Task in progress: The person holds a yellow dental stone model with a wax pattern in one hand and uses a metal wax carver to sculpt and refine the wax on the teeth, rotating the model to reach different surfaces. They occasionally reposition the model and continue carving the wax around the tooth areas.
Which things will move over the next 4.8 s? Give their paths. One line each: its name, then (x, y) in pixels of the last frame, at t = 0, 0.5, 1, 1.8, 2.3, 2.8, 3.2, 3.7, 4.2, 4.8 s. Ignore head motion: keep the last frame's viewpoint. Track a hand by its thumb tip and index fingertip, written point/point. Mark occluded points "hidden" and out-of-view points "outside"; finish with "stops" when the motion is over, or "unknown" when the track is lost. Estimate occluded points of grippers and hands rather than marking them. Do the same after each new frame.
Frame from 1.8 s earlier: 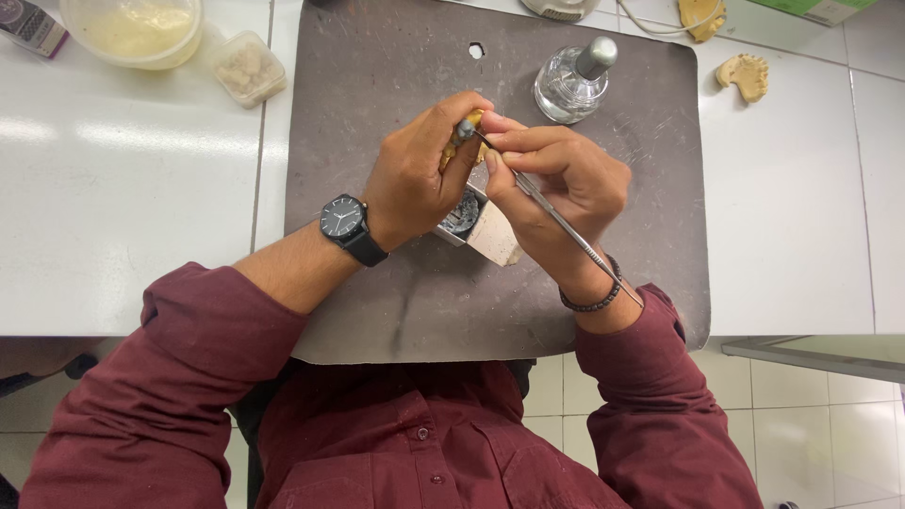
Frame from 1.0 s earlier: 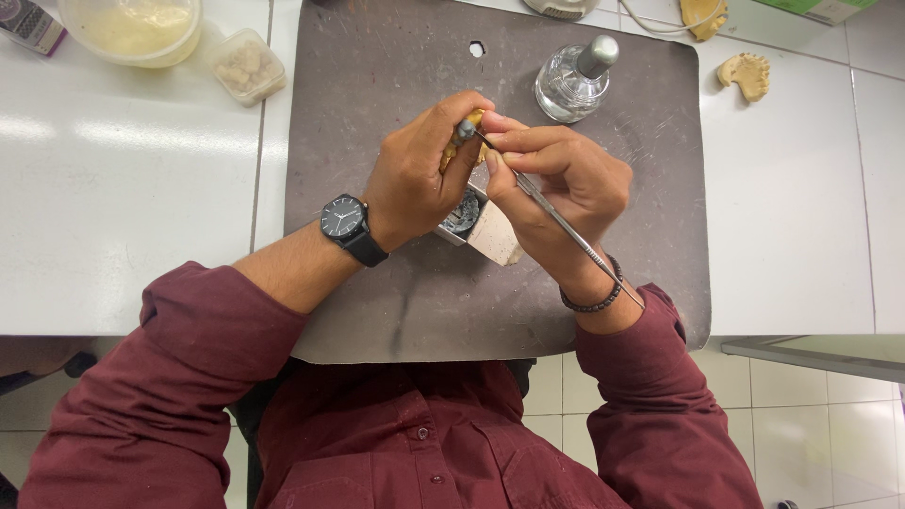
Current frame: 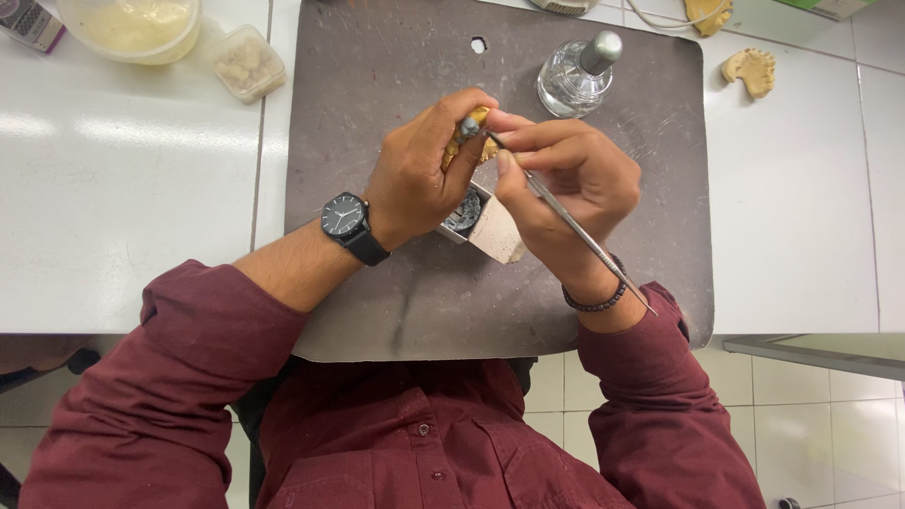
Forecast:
yellow dental model with blue wax: (471, 136) (472, 140) (477, 156) (494, 91) (519, 98) (518, 102) (517, 105) (515, 110) (512, 116) (513, 128)
metal wax carver: (571, 222) (577, 208) (658, 208) (573, 196) (577, 216) (581, 217) (587, 218) (590, 218) (592, 223) (594, 227)
left hand: (489, 133)/(488, 100) (497, 132)/(493, 98) (505, 156)/(506, 122) (490, 126)/(478, 68) (498, 157)/(470, 118) (507, 162)/(474, 116) (515, 166)/(489, 110) (515, 171)/(491, 120) (516, 176)/(497, 122) (525, 185)/(503, 153)
right hand: (500, 153)/(520, 153) (566, 152)/(537, 107) (673, 118)/(607, 68) (493, 135)/(510, 101) (504, 150)/(510, 138) (509, 151)/(514, 141) (514, 157)/(521, 139) (512, 161)/(522, 136) (513, 170)/(523, 145) (518, 185)/(530, 162)

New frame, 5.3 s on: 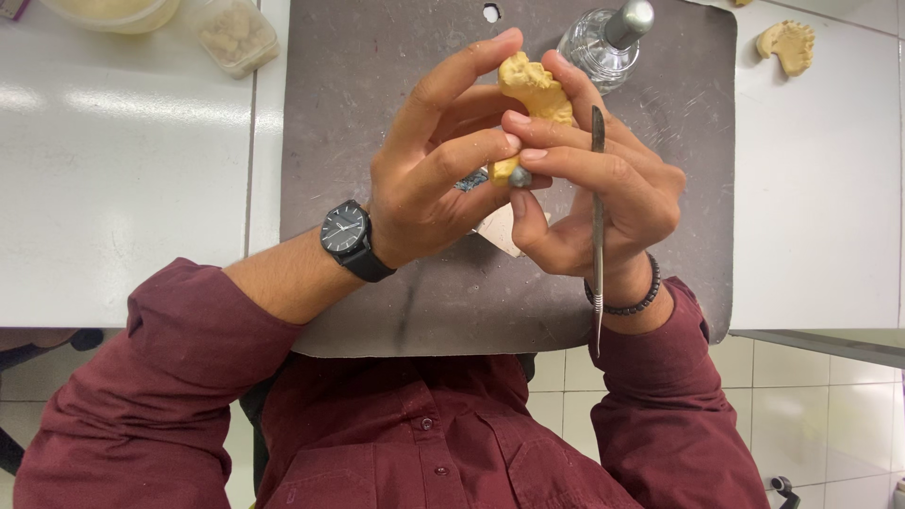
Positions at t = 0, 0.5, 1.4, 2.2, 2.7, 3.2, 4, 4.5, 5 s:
yellow dental model with blue wax: (537, 107) (540, 123) (544, 132) (521, 122) (502, 128) (504, 139) (544, 124) (529, 140) (501, 113)
metal wax carver: (598, 230) (599, 239) (604, 244) (597, 229) (591, 223) (594, 227) (599, 235) (608, 240) (626, 194)
left hand: (537, 182)/(516, 137) (539, 203)/(504, 135) (537, 208)/(513, 144) (544, 190)/(514, 141) (542, 184)/(503, 148) (541, 202)/(496, 155) (530, 197)/(509, 141) (552, 202)/(510, 152) (539, 156)/(504, 128)
right hand: (525, 175)/(536, 149) (505, 189)/(543, 157) (499, 201)/(550, 166) (523, 173)/(543, 142) (527, 164)/(529, 126) (511, 168)/(541, 127) (493, 190)/(556, 172) (559, 179)/(566, 144) (582, 136)/(599, 112)

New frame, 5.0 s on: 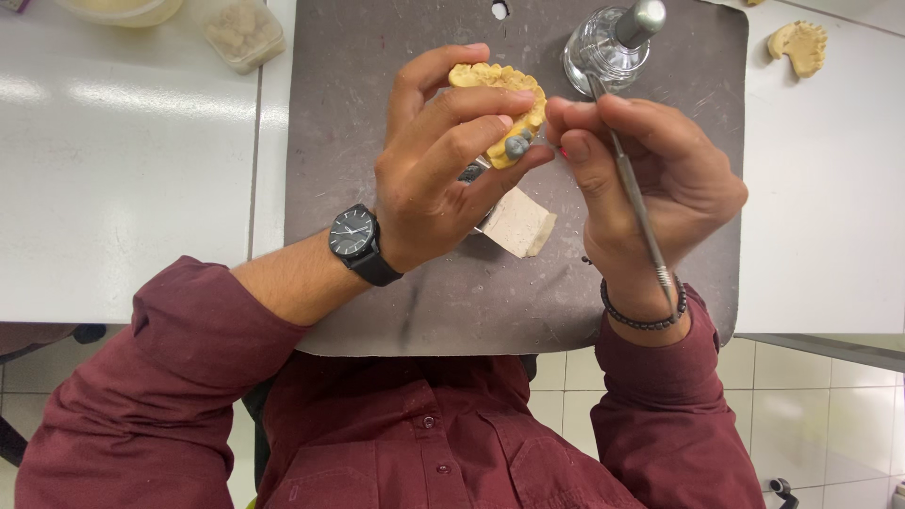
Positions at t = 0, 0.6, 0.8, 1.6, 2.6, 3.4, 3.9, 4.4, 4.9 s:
yellow dental model with blue wax: (509, 112) (521, 120) (526, 134) (508, 116) stops
metal wax carver: (633, 195) (682, 225) (671, 231) (639, 255) stops
left hand: (546, 155)/(512, 127) (545, 183)/(510, 144) (549, 205)/(511, 151) (537, 165)/(516, 133) (538, 164)/(521, 132) (538, 167)/(518, 140) (535, 167)/(518, 139) (534, 163)/(513, 135) (536, 163)/(519, 131)
right hand: (590, 136)/(608, 112) (604, 150)/(645, 149) (592, 162)/(629, 158) (552, 168)/(587, 187) (548, 167)/(581, 186) stops

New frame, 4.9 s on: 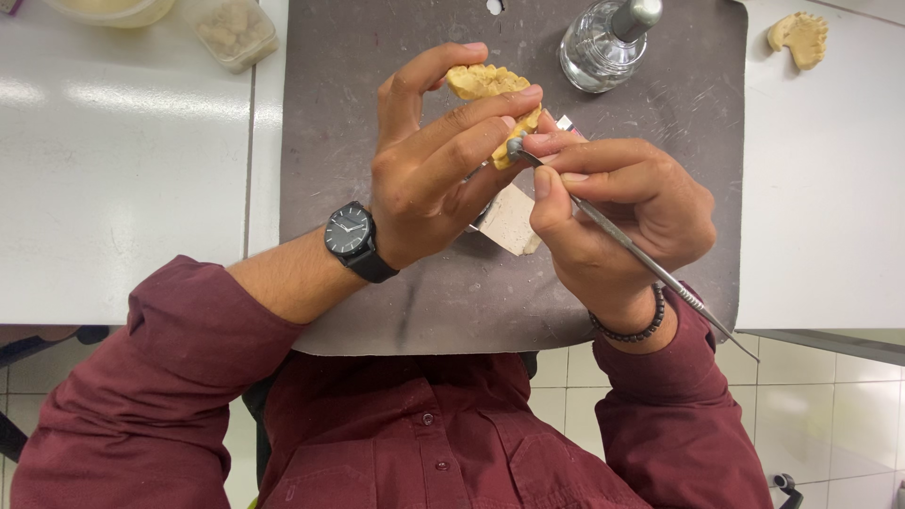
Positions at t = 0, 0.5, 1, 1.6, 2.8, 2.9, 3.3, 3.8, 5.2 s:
yellow dental model with blue wax: (503, 109) (507, 103) (508, 102) (511, 103) (510, 105) (510, 105) (510, 105) (512, 105) (460, 145)
metal wax carver: (635, 250) (639, 245) (643, 248) (650, 245) (652, 248) (651, 248) (652, 252) (652, 255) (701, 235)
left hand: (533, 160)/(515, 127) (535, 161)/(523, 117) (535, 160)/(519, 117) (535, 163)/(522, 116) (532, 166)/(521, 123) (533, 166)/(523, 123) (532, 165)/(523, 126) (532, 165)/(523, 126) (448, 124)/(515, 113)
right hand: (545, 161)/(576, 180) (546, 156)/(580, 172) (544, 157)/(578, 173) (546, 159)/(583, 172) (549, 161)/(586, 179) (547, 160)/(586, 177) (544, 162)/(582, 179) (543, 165)/(582, 182) (658, 135)/(665, 94)

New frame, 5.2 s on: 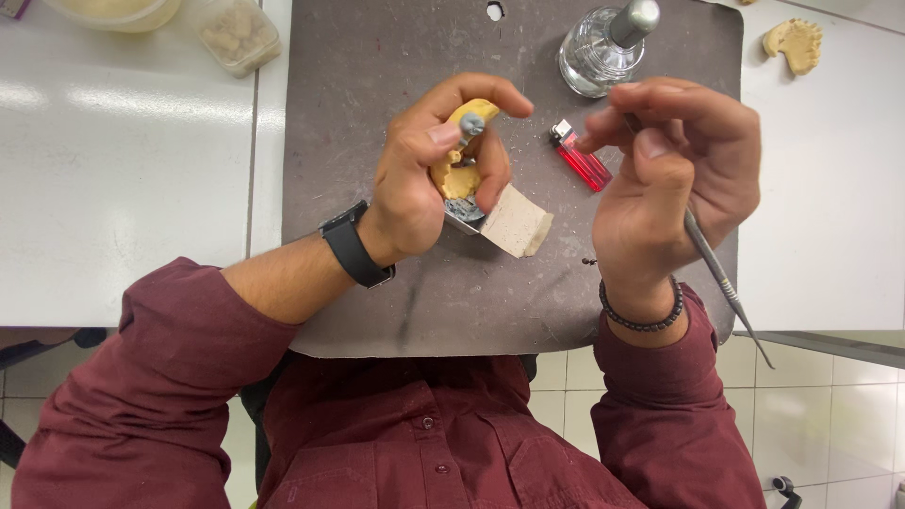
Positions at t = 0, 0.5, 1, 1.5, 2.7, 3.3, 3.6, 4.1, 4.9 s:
yellow dental model with blue wax: (461, 148) (464, 164) (472, 172) (473, 180) (469, 172) (470, 173) (470, 173) (469, 174) (469, 182)
metal wax carver: (699, 238) (605, 290) (671, 292) (612, 268) (661, 225) (663, 227) (664, 224) (666, 226) (671, 230)
left hand: (449, 128)/(515, 117) (452, 135)/(527, 146) (456, 150)/(538, 158) (464, 141)/(545, 176) (462, 134)/(538, 177) (462, 134)/(534, 181) (462, 132)/(537, 181) (463, 135)/(537, 181) (463, 151)/(530, 195)
right hand: (656, 139)/(663, 98) (555, 177)/(518, 137) (597, 198)/(563, 170) (577, 231)/(543, 185) (535, 167)/(568, 173) (534, 173)/(565, 179) (537, 168)/(568, 176) (535, 171)/(568, 179) (540, 180)/(579, 184)

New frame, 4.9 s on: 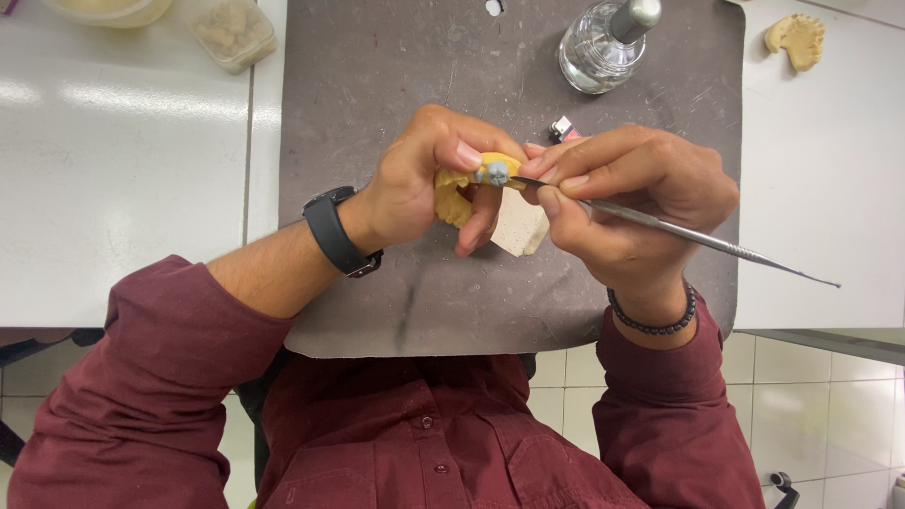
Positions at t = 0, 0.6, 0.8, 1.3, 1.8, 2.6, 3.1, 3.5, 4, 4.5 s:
metal wax carver: (672, 229) (663, 264) (664, 264) (667, 260) (667, 260) (665, 253) (664, 252) (663, 252) (666, 255) (671, 256)
left hand: (461, 148)/(529, 193) (462, 169)/(517, 205) (463, 167)/(517, 203) (462, 169)/(517, 203) (462, 169)/(517, 203) (464, 163)/(522, 200) stops
right hand: (540, 178)/(578, 182) (531, 198)/(574, 210) (531, 198)/(572, 211) (531, 200)/(575, 211) (534, 195)/(579, 213) (539, 188)/(577, 200) (536, 188)/(575, 203) (535, 192)/(573, 202) (535, 192)/(575, 204) (537, 192)/(580, 209)

